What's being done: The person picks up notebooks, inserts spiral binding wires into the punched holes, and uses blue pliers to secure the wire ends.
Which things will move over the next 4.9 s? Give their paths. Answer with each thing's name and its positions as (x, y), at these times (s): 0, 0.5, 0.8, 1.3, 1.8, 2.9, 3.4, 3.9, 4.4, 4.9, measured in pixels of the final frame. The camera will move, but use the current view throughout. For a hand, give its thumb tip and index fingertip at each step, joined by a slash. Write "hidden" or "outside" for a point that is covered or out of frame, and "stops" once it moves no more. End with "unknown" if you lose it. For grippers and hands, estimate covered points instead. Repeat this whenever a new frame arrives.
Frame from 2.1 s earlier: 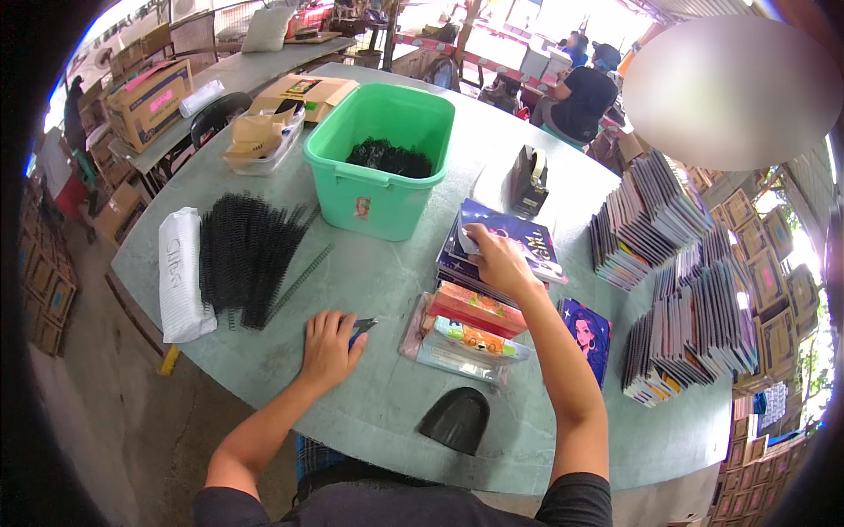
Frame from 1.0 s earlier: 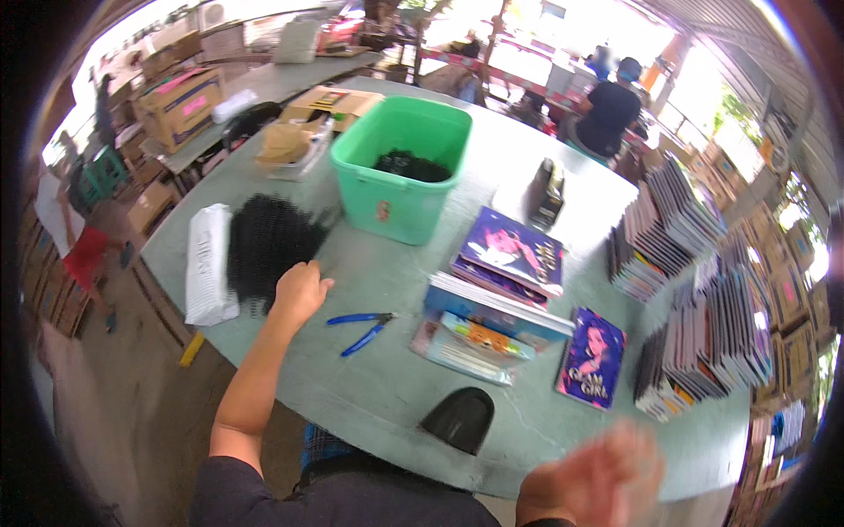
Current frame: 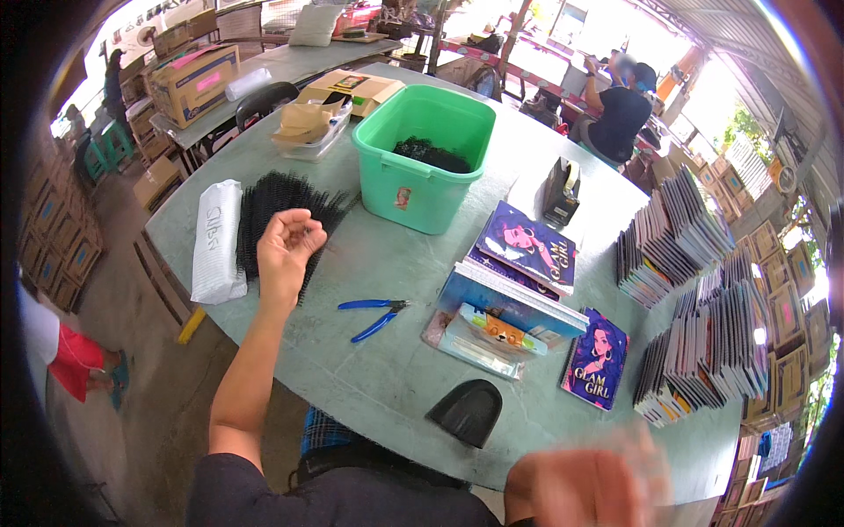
black rubber pad: (467, 411) (467, 411) (467, 411) (467, 411) (467, 411) (452, 310) (467, 315) (489, 327) (502, 329) (525, 332)
blue and purple notebook: (508, 307) (520, 324) (526, 310) (530, 320) (527, 311) (490, 299) (508, 304) (516, 311) (528, 315) (540, 325)
black spiral binding wire: (332, 217) (403, 258) (429, 284) (433, 274) (447, 267) (453, 258) (477, 260) (457, 247) (472, 257) (495, 272)
left hand: (318, 227)/(311, 210) (401, 266)/(403, 255) (449, 289)/(445, 277) (425, 286)/(418, 279) (432, 266)/(427, 259) (436, 283)/(451, 272) (462, 295)/(478, 281) (485, 288)/(500, 273) (504, 309)/(524, 298) (531, 302)/(549, 286)
right hand: (568, 470)/(618, 440) (473, 317)/(471, 307) (453, 277)/(476, 274) (468, 279)/(470, 272) (461, 263)/(466, 263) (499, 295)/(500, 293) (535, 320)/(542, 311) (545, 316)/(542, 310) (556, 315)/(544, 308) (572, 315)/(548, 305)

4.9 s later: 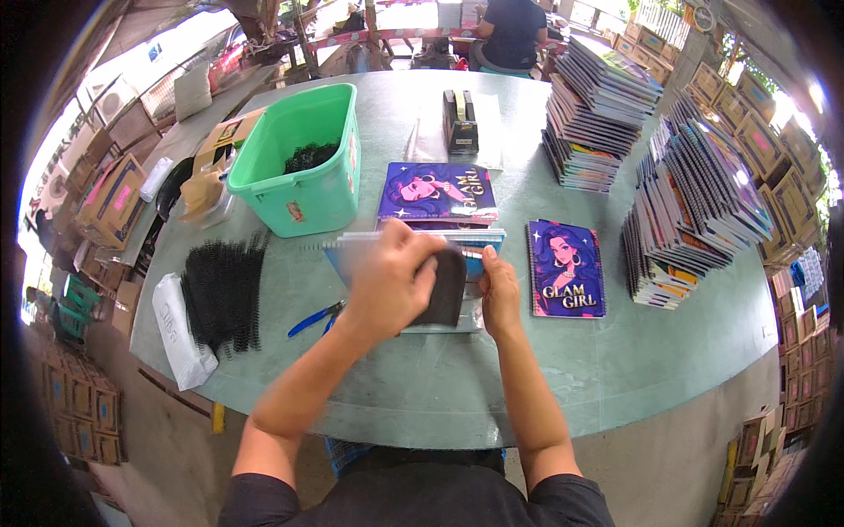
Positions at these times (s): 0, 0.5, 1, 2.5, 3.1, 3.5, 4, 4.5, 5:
blue-handled pliers: (318, 319) (318, 319) (318, 319) (306, 286) (306, 277) (299, 291) (321, 336) stops
black rubber pad: (442, 286) (454, 352) stops
blue and purple notebook: (470, 267) (385, 275) (393, 270) (418, 272) (435, 270) (391, 266) (433, 232) (569, 271) (568, 265)
black spiral binding wire: (367, 245) (382, 259) (390, 253) (403, 248) (427, 252) (389, 241) (472, 202) (537, 272) (539, 267)
black spiral binding wire: hidden hidden hidden hidden hidden hidden hidden (258, 287) (239, 281)
left hand: (424, 255)/(430, 230) (457, 291)/(468, 265) (475, 284)/(482, 270) (334, 294)/(330, 284) (331, 291)/(314, 290) (320, 287)/(329, 280) (319, 333)/(302, 307) (263, 336)/(251, 327) (234, 305)/(232, 305)
right hand: (492, 243)/(465, 244) (461, 271)/(456, 259) (473, 279)/(466, 271) (343, 262)/(320, 263) (341, 258)/(339, 246) (312, 148)/(313, 111) (515, 238)/(507, 216) (595, 282)/(597, 267) (597, 265)/(599, 246)

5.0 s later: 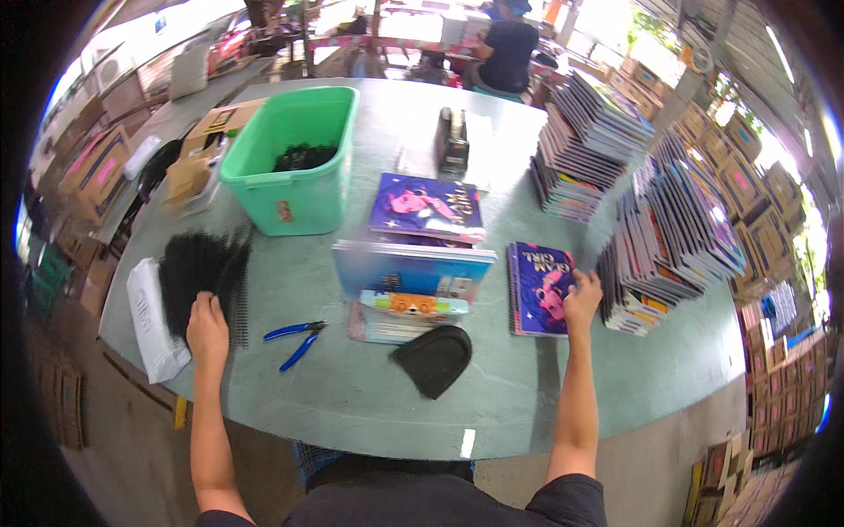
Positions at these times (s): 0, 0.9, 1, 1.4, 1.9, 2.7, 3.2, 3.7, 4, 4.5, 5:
black rubber pad: (435, 360) (435, 360) (435, 360) (435, 360) (435, 360) (435, 360) (320, 294) (343, 302) (357, 313) (367, 304) (407, 322)
blue and purple notebook: (411, 274) (453, 275) (447, 289) (454, 275) (448, 277) (443, 272) (400, 273) (398, 280) (404, 283) (422, 280) (426, 284)
blue and purple notebook: (415, 249) (446, 261) (451, 283) (416, 254) stops
black spiral binding wire: (219, 274) (308, 266) (292, 276) (332, 275) (327, 266) (312, 259) (326, 255) (331, 266) (360, 271) (342, 253) (327, 261)
left hand: (213, 299)/(210, 298) (304, 273)/(304, 264) (292, 275)/(295, 271) (330, 279)/(326, 270) (325, 253)/(324, 263) (375, 335)/(363, 317) (313, 301)/(303, 265) (329, 309)/(331, 277) (342, 292)/(348, 268) (364, 272)/(365, 248) (395, 302)/(405, 283)
right hand: (572, 290)/(575, 272) (362, 275)/(352, 252) (372, 311)/(355, 297) (346, 268)/(365, 259) (347, 272)/(342, 256) (344, 265)/(338, 247) (395, 264)/(403, 263) (392, 270)/(394, 266) (400, 276)/(387, 263) (444, 278)/(448, 268) (438, 282)/(439, 272)

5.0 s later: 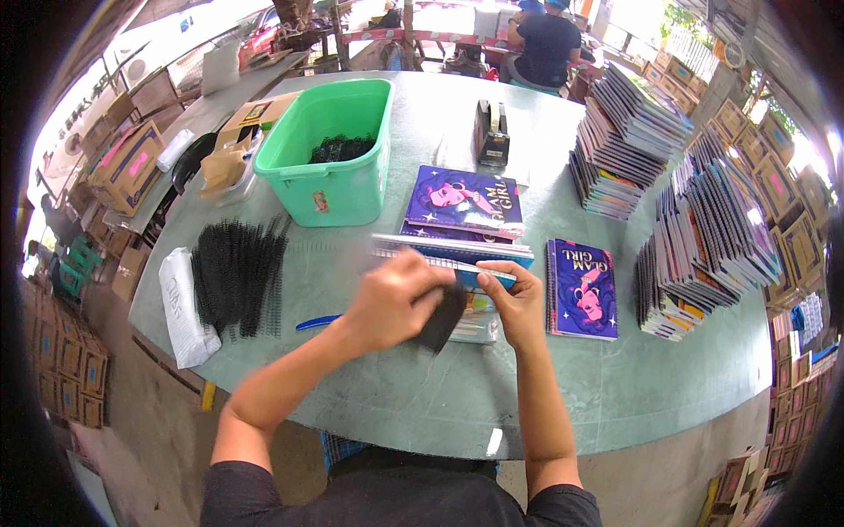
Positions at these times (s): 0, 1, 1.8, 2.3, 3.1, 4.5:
black rubber pad: (443, 316) (418, 362) (418, 362) (431, 366) (427, 279) (451, 368)
blue and purple notebook: (464, 277) (421, 281) (420, 280) (405, 273) (468, 284) (403, 273)
black spiral binding wire: (363, 252) (361, 275) (354, 265) (354, 258) (351, 264) (403, 261)
left hand: (431, 296)/(442, 276) (421, 288)/(413, 272) (414, 273)/(400, 262) (437, 358)/(439, 323) (412, 274)/(416, 260) (468, 309)/(472, 289)
right hand: (476, 276)/(478, 265) (439, 286)/(437, 267) (427, 273)/(435, 264) (433, 273)/(433, 252) (480, 271)/(480, 267) (486, 276)/(475, 270)

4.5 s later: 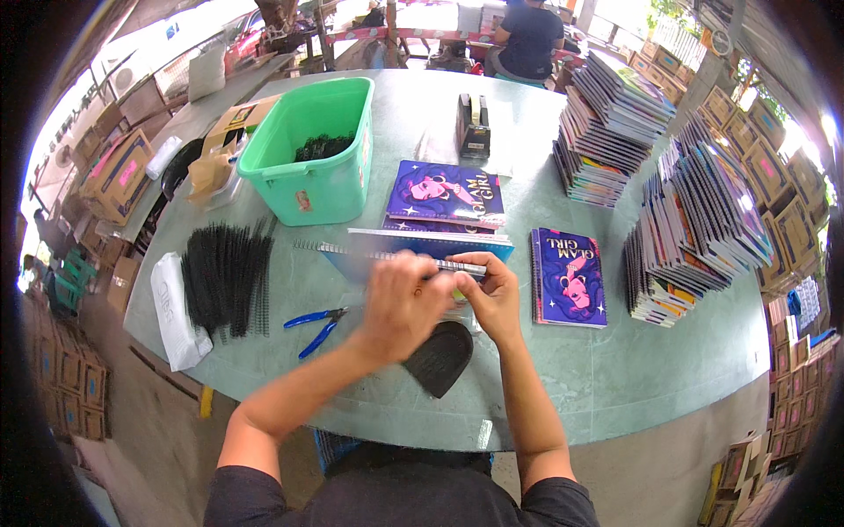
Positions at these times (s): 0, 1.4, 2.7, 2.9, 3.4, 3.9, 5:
blue-handled pliers: (318, 327) (318, 327) (324, 329) (325, 329) (308, 278) (309, 279) (273, 164)
blue and purple notebook: (382, 267) (449, 270) (418, 279) (388, 275) (443, 268) (451, 270) (581, 198)
black spiral binding wire: (382, 256) (395, 255) (406, 270) (373, 259) (419, 247) (448, 260) (629, 174)
left hand: (449, 301)/(451, 281) (444, 268)/(431, 253) (348, 330)/(350, 300) (325, 350)/(331, 310) (338, 281)/(345, 284) (344, 275)/(345, 281) (299, 161)/(294, 163)
right hand: (466, 267)/(455, 262) (464, 268)/(465, 257) (469, 285)/(468, 259) (374, 276)/(372, 250) (358, 250)/(336, 238) (357, 249)/(357, 235) (606, 212)/(614, 186)

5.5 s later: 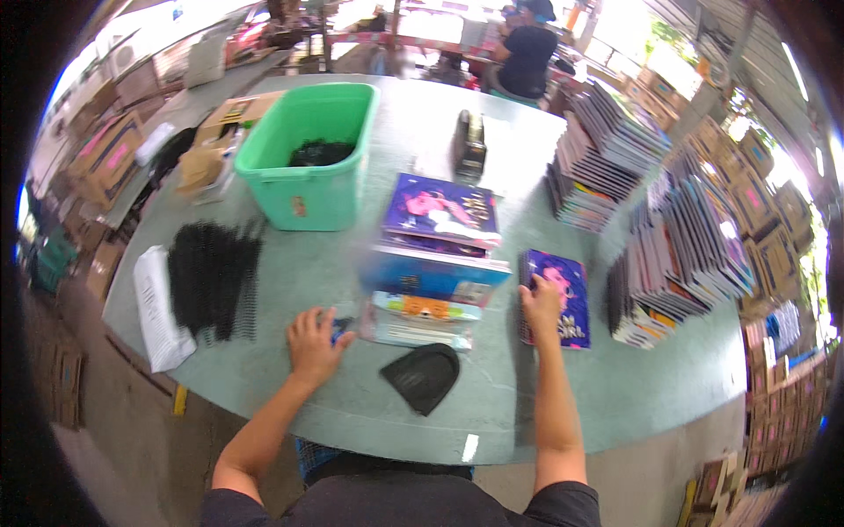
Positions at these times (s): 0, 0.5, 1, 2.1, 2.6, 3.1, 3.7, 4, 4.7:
blue-handled pliers: (340, 328) (322, 344) stops
black rubber pad: (423, 375) (423, 375) (423, 375) (423, 375) (423, 375) (423, 375) (427, 377) (345, 298) (372, 306)
blue and purple notebook: (433, 277) (433, 277) (433, 277) (460, 284) (456, 283) (455, 279) (433, 273) (413, 285) (419, 279)
black spiral binding wire: hidden (257, 276) (255, 244) (358, 262) (349, 266) (355, 258) (340, 246) (363, 262) (367, 256)
left hand: (341, 331)/(324, 310) (259, 322)/(246, 313) (228, 291)/(218, 281) (359, 254)/(354, 266) (348, 269)/(344, 281) (336, 265)/(331, 254) (426, 364)/(428, 334) (327, 278)/(326, 259) (362, 277)/(369, 258)
right hand: (522, 288)/(536, 276) outside unknown

